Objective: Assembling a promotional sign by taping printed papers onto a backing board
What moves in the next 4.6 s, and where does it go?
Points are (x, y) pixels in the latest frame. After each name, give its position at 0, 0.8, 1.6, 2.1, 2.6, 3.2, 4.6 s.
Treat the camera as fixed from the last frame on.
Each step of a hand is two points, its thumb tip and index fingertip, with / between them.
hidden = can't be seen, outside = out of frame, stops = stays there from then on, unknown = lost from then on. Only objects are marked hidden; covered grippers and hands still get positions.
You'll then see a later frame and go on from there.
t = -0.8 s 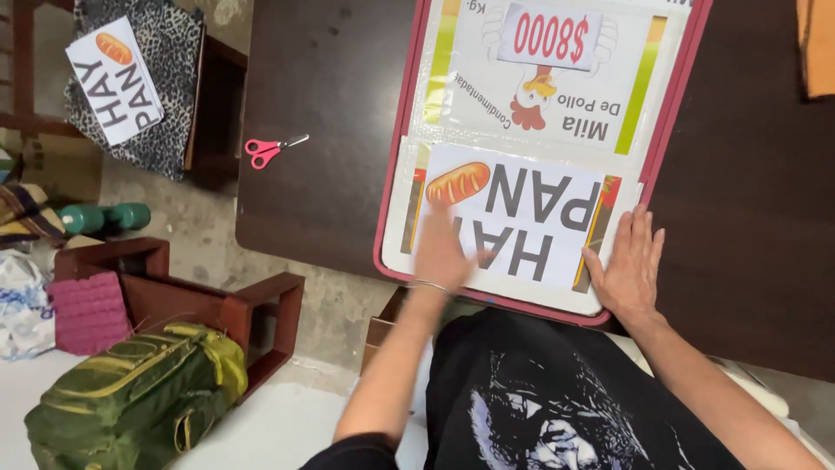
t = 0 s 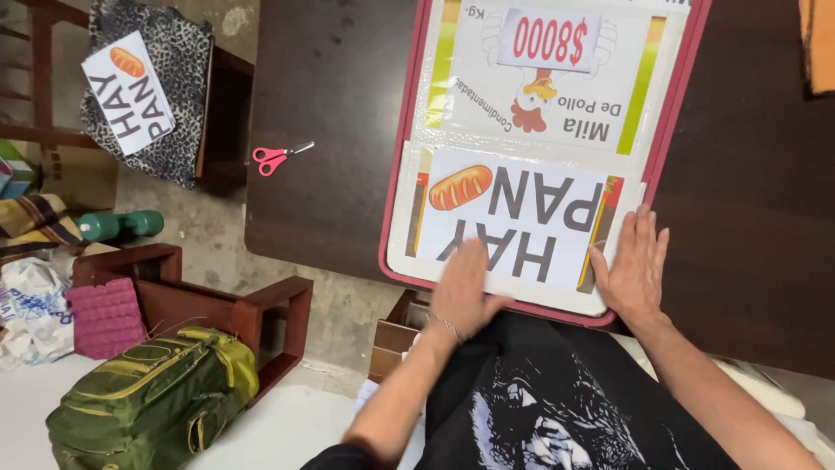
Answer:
left hand: (509, 294)/(478, 247) (479, 274)/(439, 236) (531, 264)/(490, 217) (495, 252)/(449, 201) (470, 250)/(419, 206) (497, 251)/(455, 213) (626, 342)/(610, 266)
right hand: (589, 251)/(629, 213) (591, 251)/(631, 212) (590, 251)/(630, 212) (591, 251)/(631, 213) (589, 251)/(629, 213) (590, 250)/(629, 214) (632, 247)/(644, 214)

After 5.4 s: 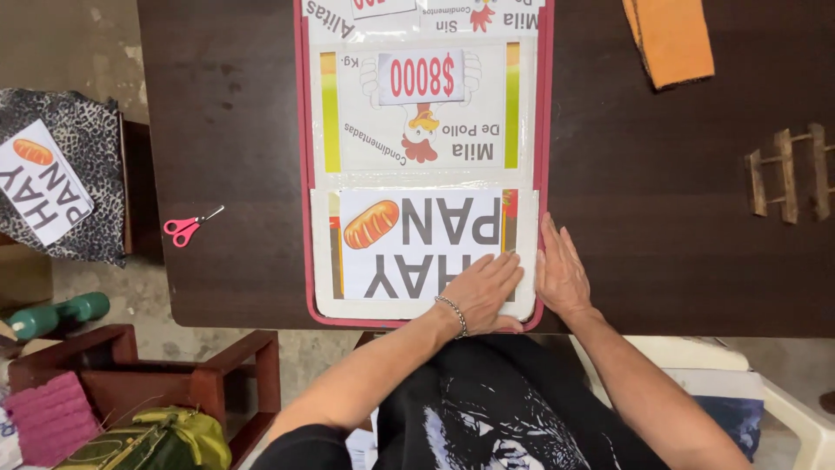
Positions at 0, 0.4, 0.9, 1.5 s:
left hand: (520, 333)/(519, 268) (528, 325)/(524, 270) (409, 295)/(361, 239) (370, 309)/(338, 248)
right hand: (540, 252)/(544, 220) (544, 249)/(549, 217) (461, 291)/(489, 243) (446, 288)/(490, 247)

